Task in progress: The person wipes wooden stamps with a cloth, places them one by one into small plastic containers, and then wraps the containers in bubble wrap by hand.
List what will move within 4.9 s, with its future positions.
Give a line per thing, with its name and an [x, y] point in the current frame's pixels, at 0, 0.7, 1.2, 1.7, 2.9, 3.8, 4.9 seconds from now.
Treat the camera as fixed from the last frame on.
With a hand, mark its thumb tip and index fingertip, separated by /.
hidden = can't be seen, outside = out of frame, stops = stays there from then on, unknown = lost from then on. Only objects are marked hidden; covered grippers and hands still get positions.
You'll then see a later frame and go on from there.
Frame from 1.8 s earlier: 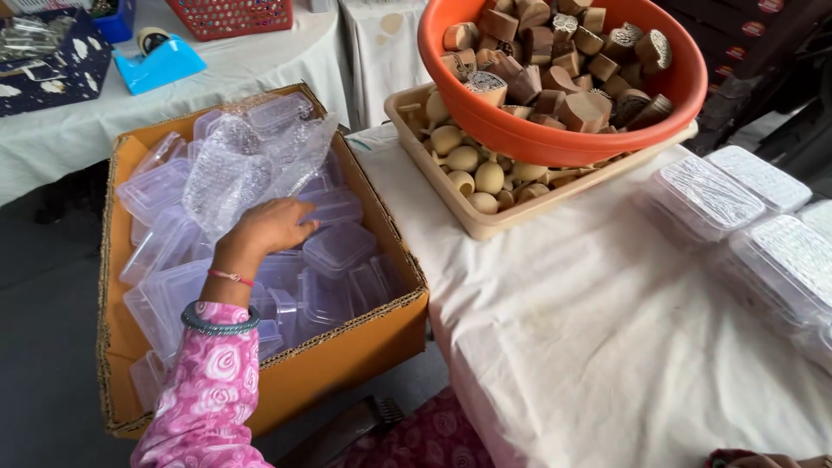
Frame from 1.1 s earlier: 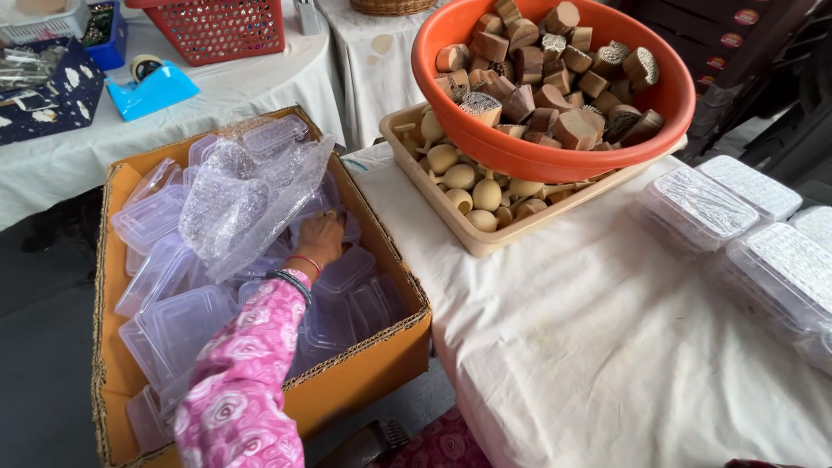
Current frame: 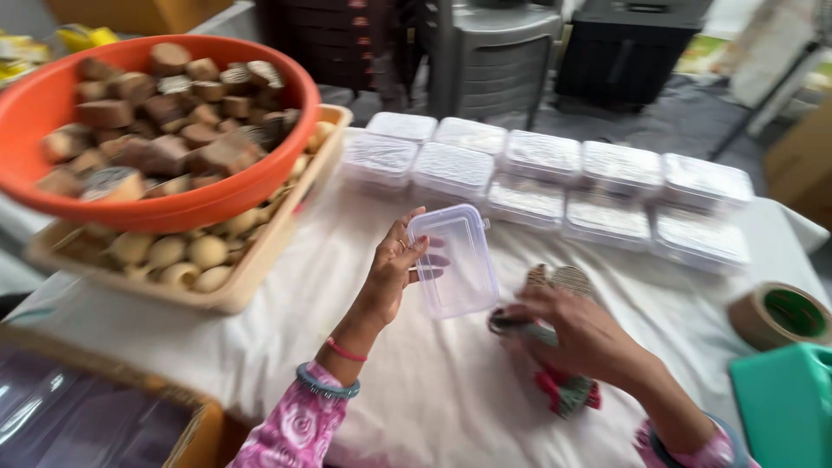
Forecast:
clear plastic container with hinged lid: [454, 261] [477, 253] [471, 256] [457, 250] [450, 251] [482, 314] [498, 258]
red and green knitted cloth: [556, 371] [523, 363] [523, 363] [519, 304] [453, 347] [513, 358] [513, 358]
left hand: [425, 241]/[424, 213] [436, 233]/[475, 227] [432, 232]/[478, 235] [417, 228]/[463, 226] [412, 228]/[456, 227] [467, 257]/[497, 269] [457, 259]/[463, 220]
right hand: [523, 344]/[509, 312] [511, 284]/[504, 272] [501, 304]/[505, 279] [540, 333]/[519, 291] [454, 331]/[443, 308] [502, 327]/[477, 258] [522, 277]/[518, 249]

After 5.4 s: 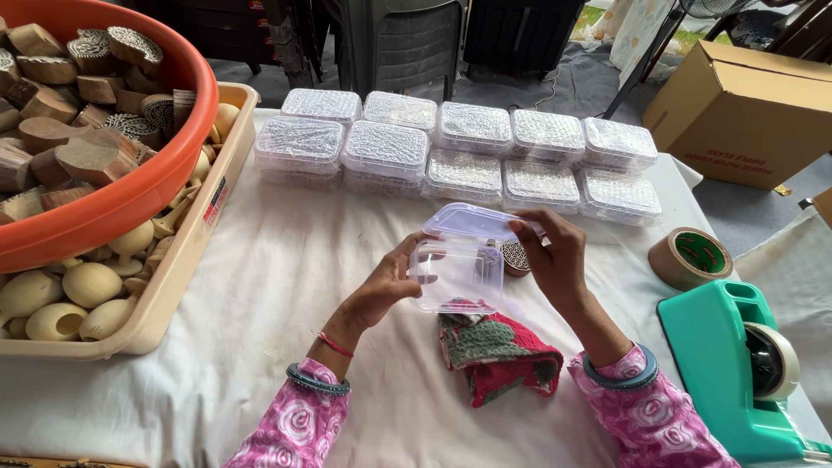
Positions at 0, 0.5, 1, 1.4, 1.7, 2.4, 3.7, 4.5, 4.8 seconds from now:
clear plastic container with hinged lid: [462, 260] [446, 265] [401, 233] [430, 254] [443, 250] [432, 254] [433, 251] [422, 246] [402, 227]
red and green knitted cloth: [497, 354] [497, 354] [478, 359] [455, 242] [397, 244] [457, 262] [460, 265] [444, 279] [459, 278]
left hand: [417, 287]/[435, 230] [412, 241]/[424, 243] [355, 217]/[376, 225] [406, 236]/[408, 232] [431, 251]/[416, 230] [434, 261]/[413, 226] [430, 259]/[406, 209] [410, 238]/[400, 215] [366, 217]/[384, 210]
right hand: [510, 226]/[509, 216] [491, 236]/[498, 214] [497, 365]/[465, 337] [484, 248]/[463, 208] [429, 252]/[409, 215] [471, 254]/[462, 230] [470, 254]/[463, 229] [461, 276]/[443, 240] [470, 268]/[456, 233]

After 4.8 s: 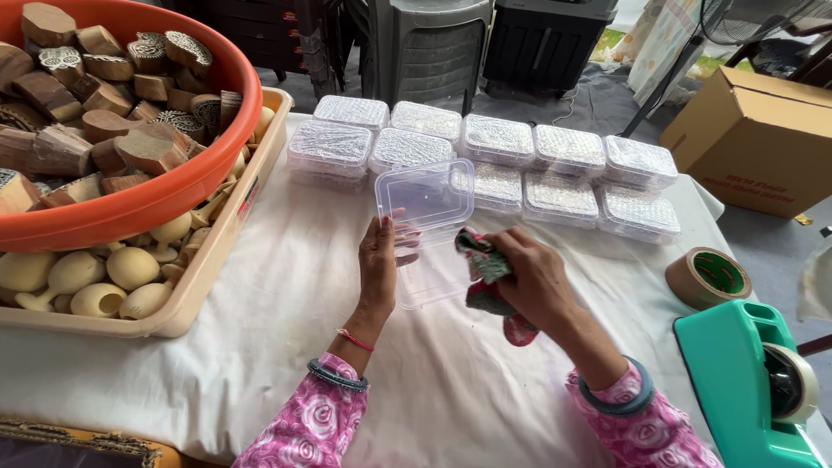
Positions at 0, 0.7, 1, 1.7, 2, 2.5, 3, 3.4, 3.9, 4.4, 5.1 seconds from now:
clear plastic container with hinged lid: [426, 231] [435, 233] [445, 235] [442, 233] [443, 237] [442, 238] [439, 240] [410, 233] [401, 231] [422, 235] [478, 277]
red and green knitted cloth: [489, 279] [436, 307] [446, 298] [441, 291] [433, 310] [432, 341] [446, 298] [448, 308] [424, 298] [491, 269] [467, 307]
left hand: [393, 220]/[410, 214] [395, 222]/[414, 220] [411, 227]/[420, 235] [403, 235]/[417, 238] [405, 239]/[425, 235] [401, 224]/[416, 230] [407, 224]/[418, 239] [371, 218]/[386, 228] [358, 237]/[380, 238] [377, 223]/[395, 232] [438, 234]/[448, 212]
right hand: [492, 274]/[480, 239] [437, 303]/[422, 286] [445, 281]/[437, 250] [436, 285]/[440, 262] [424, 293]/[422, 270] [429, 323]/[412, 301] [451, 287]/[440, 256] [449, 290]/[442, 271] [424, 318]/[417, 295] [493, 255]/[488, 240] [517, 247]/[496, 246]

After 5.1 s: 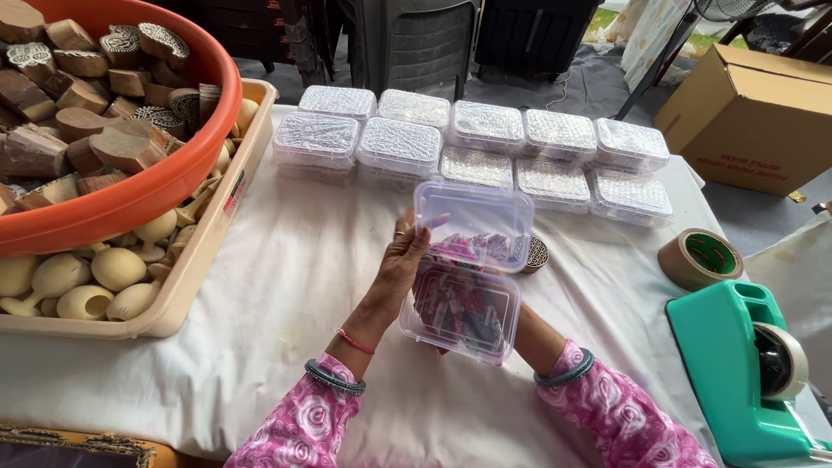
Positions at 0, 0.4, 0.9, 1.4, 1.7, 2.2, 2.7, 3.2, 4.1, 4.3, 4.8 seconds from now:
clear plastic container with hinged lid: [465, 269] [423, 229] [397, 224] [400, 225] [401, 216] [429, 223] [441, 229] [460, 260] [447, 252] [451, 256] [453, 258]
red and green knitted cloth: [458, 299] [484, 261] [469, 248] [444, 275] [468, 265] [448, 278] [481, 292] [527, 239] [438, 294] [439, 293] [445, 270]
left hand: [423, 227]/[434, 204] [379, 215]/[395, 212] [378, 223]/[387, 223] [392, 236]/[409, 233] [395, 232]/[406, 227] [430, 248]/[452, 240] [420, 230]/[420, 228] [437, 242]/[427, 228] [429, 241]/[415, 227] [436, 244]/[424, 233] [433, 243]/[422, 228]
right hand: [507, 236]/[485, 236] [502, 228]/[490, 218] [468, 249]/[477, 220] [434, 305]/[420, 277] [457, 272]/[454, 250] [441, 286]/[448, 246] [481, 239]/[470, 229] [520, 217]/[520, 201] [459, 323]/[422, 293] [454, 315]/[420, 296] [458, 280]/[439, 250]

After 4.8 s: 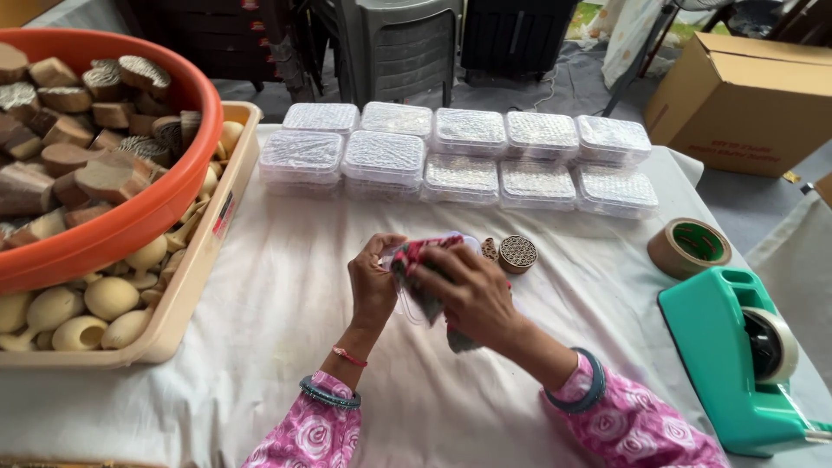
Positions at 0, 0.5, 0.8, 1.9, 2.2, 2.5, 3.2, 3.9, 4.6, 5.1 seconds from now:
clear plastic container with hinged lid: [435, 266] [449, 316] [443, 280] [411, 259] [416, 250] [435, 266] [444, 253] [444, 249] [443, 244] [443, 236]
red and green knitted cloth: [428, 279] [447, 300] [546, 305] [440, 313] [518, 390] [509, 403] stops
small narrow carved wooden stamp: [490, 248] [490, 248] [490, 248] [490, 248] [490, 248] [490, 248] [490, 248] [490, 255] [439, 270] [410, 267]
left hand: [415, 254]/[404, 240] [438, 271]/[422, 224] [419, 261]/[412, 230] [387, 244]/[389, 229] [387, 243]/[386, 232] [407, 250]/[408, 243] [440, 307]/[400, 226] stops
right hand: [440, 289]/[418, 261] [450, 298]/[428, 280] [517, 257]/[499, 246] [450, 313]/[428, 296] [504, 372]/[469, 353] [481, 281]/[466, 238] [482, 220]/[485, 207] [487, 273]/[481, 237] [441, 284]/[434, 250] [412, 282]/[405, 255]

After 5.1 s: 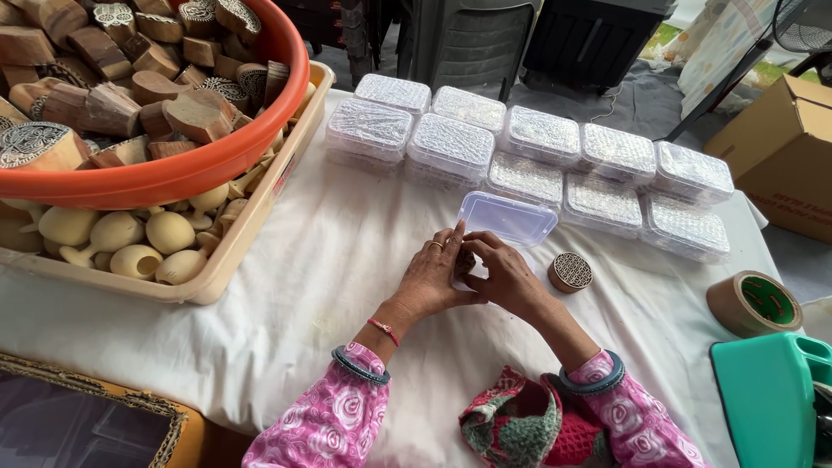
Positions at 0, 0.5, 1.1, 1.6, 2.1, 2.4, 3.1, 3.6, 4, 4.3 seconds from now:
clear plastic container with hinged lid: [501, 238] [502, 240] [501, 243] [500, 247] [495, 254] [498, 254] [501, 249] [502, 255] [530, 260] [528, 268]
round carved wooden stamp: [569, 273] [569, 273] [569, 273] [569, 273] [564, 271] [564, 272] [503, 272] [539, 270] stops
left hand: [484, 306]/[459, 219] [486, 307]/[460, 220] [487, 307]/[460, 221] [486, 306]/[460, 221] [484, 307]/[459, 220] [485, 306]/[458, 221] [486, 307]/[460, 222] [492, 300]/[464, 226] [518, 299]/[494, 226] [491, 251]/[484, 217]
right hand: [462, 279]/[460, 250] [469, 278]/[457, 250] [474, 266]/[477, 256] [481, 264]/[484, 263] [560, 297]/[563, 245] [558, 293]/[565, 256] [495, 288]/[502, 253] [536, 253]/[546, 219] [572, 250]/[567, 234] [542, 297]/[541, 256]

